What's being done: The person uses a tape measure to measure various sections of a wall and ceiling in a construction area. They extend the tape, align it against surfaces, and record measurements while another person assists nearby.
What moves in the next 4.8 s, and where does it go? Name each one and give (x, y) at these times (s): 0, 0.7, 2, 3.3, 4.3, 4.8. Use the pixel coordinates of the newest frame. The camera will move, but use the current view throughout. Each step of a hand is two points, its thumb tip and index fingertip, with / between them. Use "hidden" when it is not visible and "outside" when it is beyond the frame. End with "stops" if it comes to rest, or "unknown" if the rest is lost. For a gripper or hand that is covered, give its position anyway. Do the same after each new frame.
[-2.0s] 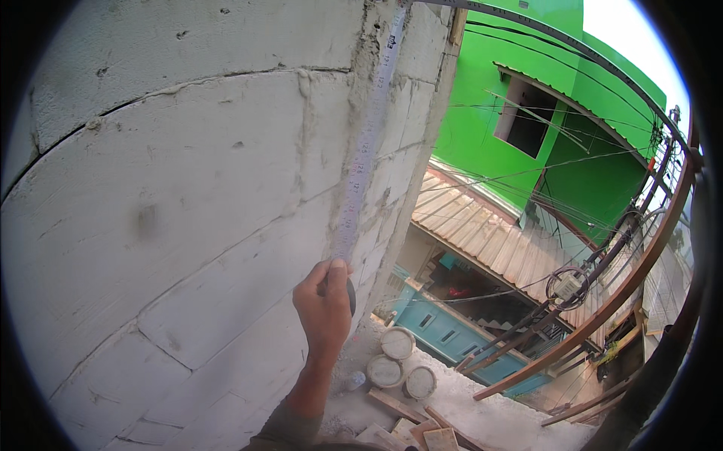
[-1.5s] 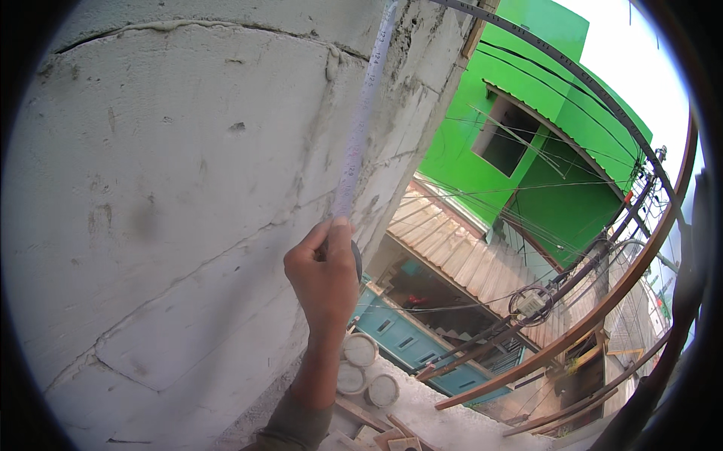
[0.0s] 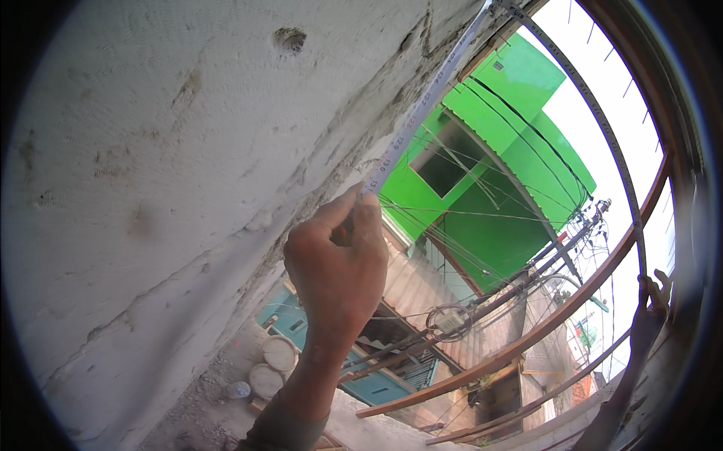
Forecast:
tape measure: (346, 229) (348, 230) (337, 220) (335, 215) (333, 208) (396, 279)
left hand: (361, 202)/(364, 213) (367, 203)/(362, 202) (360, 195)/(350, 184) (358, 199)/(339, 185) (349, 189)/(329, 178) (292, 159)/(290, 155)
right hand: (646, 284)/(646, 278) (647, 285)/(646, 281) (647, 292)/(646, 288) (646, 295)/(645, 290) (642, 296)/(640, 293) (642, 285)/(641, 282)

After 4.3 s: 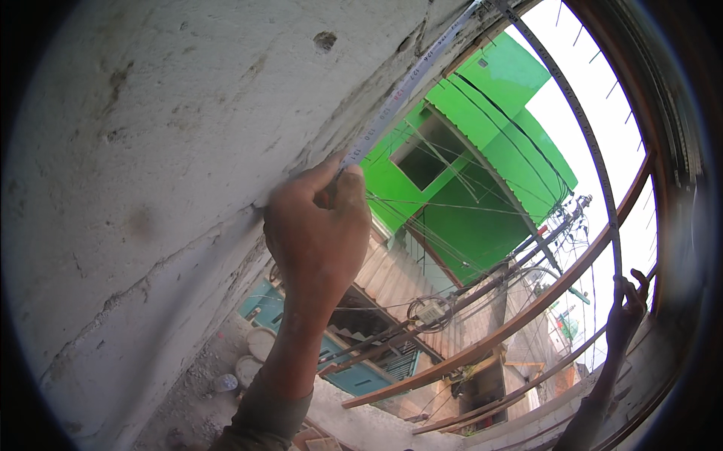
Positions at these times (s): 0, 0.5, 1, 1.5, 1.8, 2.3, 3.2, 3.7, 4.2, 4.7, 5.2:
tape measure: (328, 196) (395, 253) (421, 278) (259, 402) (173, 418) (165, 415) (187, 425) (220, 409) (208, 404) (194, 384) (188, 386)
left hand: (348, 177)/(328, 167) (293, 149)/(289, 145) (288, 151)/(285, 146) (230, 375)/(226, 373) (160, 413)/(153, 411) (153, 414)/(141, 413) (143, 403)/(125, 397) (175, 389)/(159, 390) (177, 388)/(159, 386) (181, 387)/(167, 382) (188, 393)/(174, 387)
right hand: (623, 285)/(622, 283) (622, 274)/(621, 270) (630, 282)/(629, 276) (526, 362)/(521, 357) (383, 421)/(383, 423) (286, 447)/(288, 449) (294, 400)/(294, 403) (311, 375)/(311, 378) (297, 394)/(296, 396) (276, 421)/(275, 422) (278, 422)/(277, 425)

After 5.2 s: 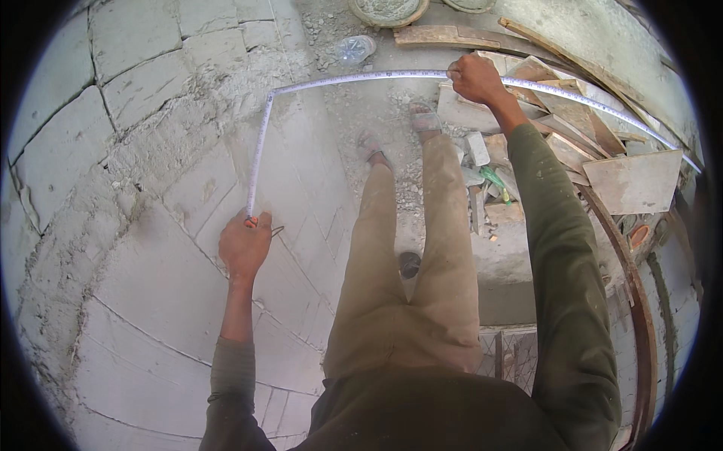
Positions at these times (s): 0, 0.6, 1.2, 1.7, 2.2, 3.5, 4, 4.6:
tape measure: (252, 222) (261, 186) (267, 192) (237, 230) (180, 302) (168, 260) (218, 280) (257, 265)
pale stained wooden board: (576, 110) (576, 110) (576, 110) (576, 110) (566, 103) (532, 66) stops
reddish-brown wooden board: hidden hidden hidden hidden hidden (521, 117) (536, 104) (536, 104)
left hand: (265, 218)/(253, 226) (271, 185)/(258, 199) (270, 178)/(257, 191) (225, 214)/(225, 220) (174, 281)/(177, 275) (166, 264)/(174, 267) (205, 282)/(199, 269) (239, 246)/(241, 253)
right hand: (456, 77)/(457, 81) (449, 98)/(448, 94) (444, 103)/(444, 101) (452, 36)/(453, 39) (522, 95)/(537, 78) (486, 135)/(492, 131) (499, 68)/(477, 55) (419, 64)/(413, 69)

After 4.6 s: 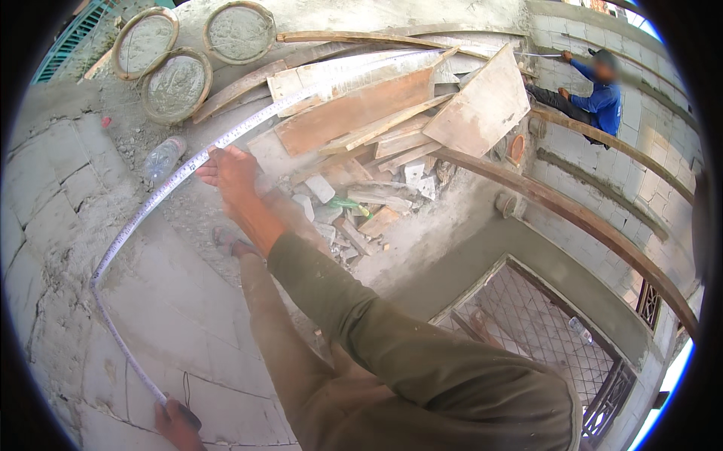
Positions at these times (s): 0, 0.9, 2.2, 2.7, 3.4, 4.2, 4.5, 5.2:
tape measure: (184, 415) (198, 369) (188, 317) (191, 309) stops
left hand: (166, 400)/(172, 404) (187, 357)/(192, 364) (169, 307)/(171, 320) stops
right hand: (213, 149)/(210, 157) (225, 162)/(225, 163) (244, 179)/(244, 179) (249, 178)/(248, 178) (250, 173)/(248, 172) stops

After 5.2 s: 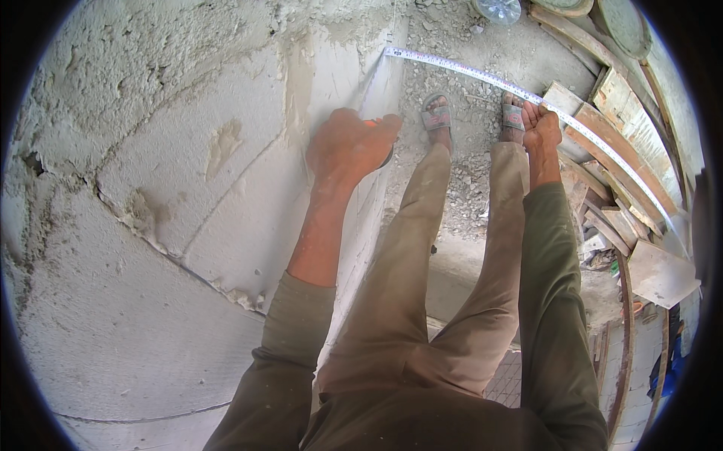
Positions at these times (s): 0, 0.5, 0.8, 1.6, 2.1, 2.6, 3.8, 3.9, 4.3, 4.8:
tape measure: (381, 147) (382, 147) (382, 148) (379, 150) (356, 147) (344, 154) (365, 386) stops
left hand: (385, 126)/(364, 139) (386, 126)/(364, 140) (387, 126)/(365, 138) (388, 127)/(365, 139) (380, 121)/(355, 136) (361, 125)/(339, 132) (369, 390)/(371, 382) (374, 392)/(377, 375) (357, 392)/(367, 374) (362, 405)/(373, 386)

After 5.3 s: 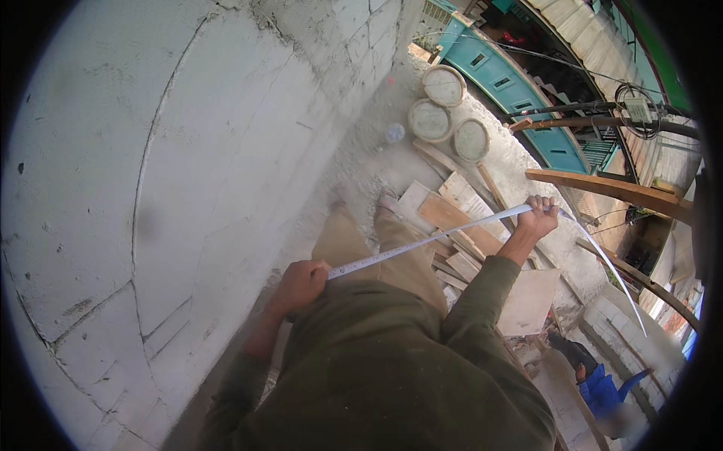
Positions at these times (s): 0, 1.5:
left hand: (323, 270)/(328, 272) (307, 268)/(306, 275)
right hand: (558, 206)/(551, 200) (544, 235)/(544, 225)

